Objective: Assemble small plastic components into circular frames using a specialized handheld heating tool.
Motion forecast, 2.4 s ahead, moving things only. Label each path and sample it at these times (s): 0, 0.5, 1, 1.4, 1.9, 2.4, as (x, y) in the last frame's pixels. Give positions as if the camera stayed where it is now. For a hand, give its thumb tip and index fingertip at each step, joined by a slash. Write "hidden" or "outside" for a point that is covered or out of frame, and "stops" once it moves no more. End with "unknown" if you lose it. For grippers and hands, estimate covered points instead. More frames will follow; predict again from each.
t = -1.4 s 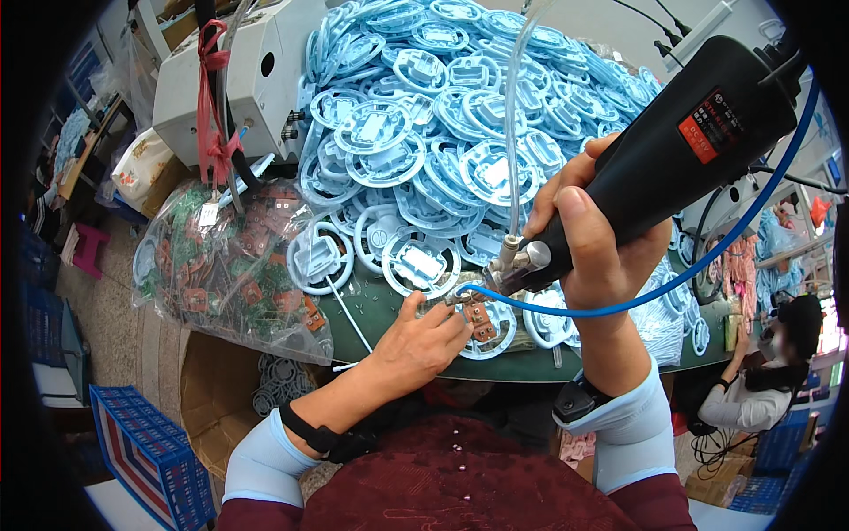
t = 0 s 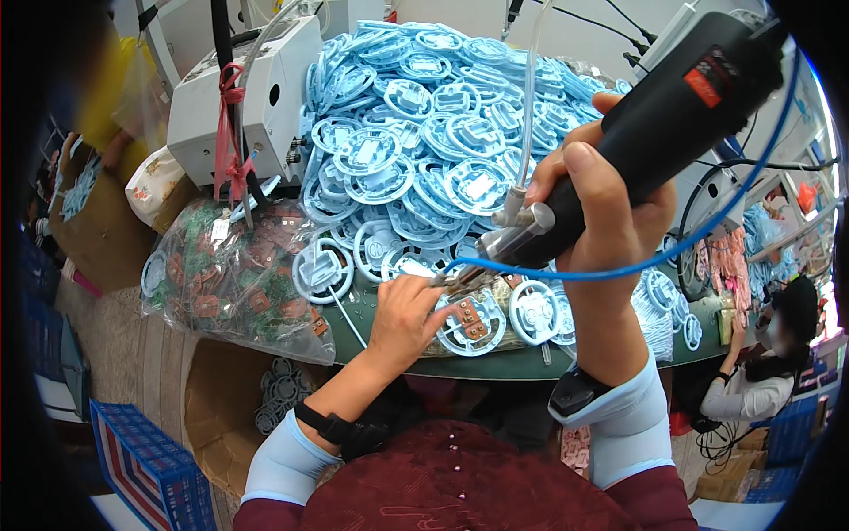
black handheld power tool with blue hose: (637, 149) (656, 222) (653, 223) (642, 214) (676, 215) (634, 208)
left hand: (449, 318)/(444, 297) (466, 359)/(470, 310) (465, 360)/(472, 313) (460, 359)/(470, 313) (461, 349)/(458, 305) (463, 358)/(469, 307)
right hand: (583, 148)/(596, 95) (583, 240)/(607, 179) (580, 246)/(601, 188) (548, 257)/(580, 203) (615, 223)/(633, 150) (552, 235)/(579, 171)

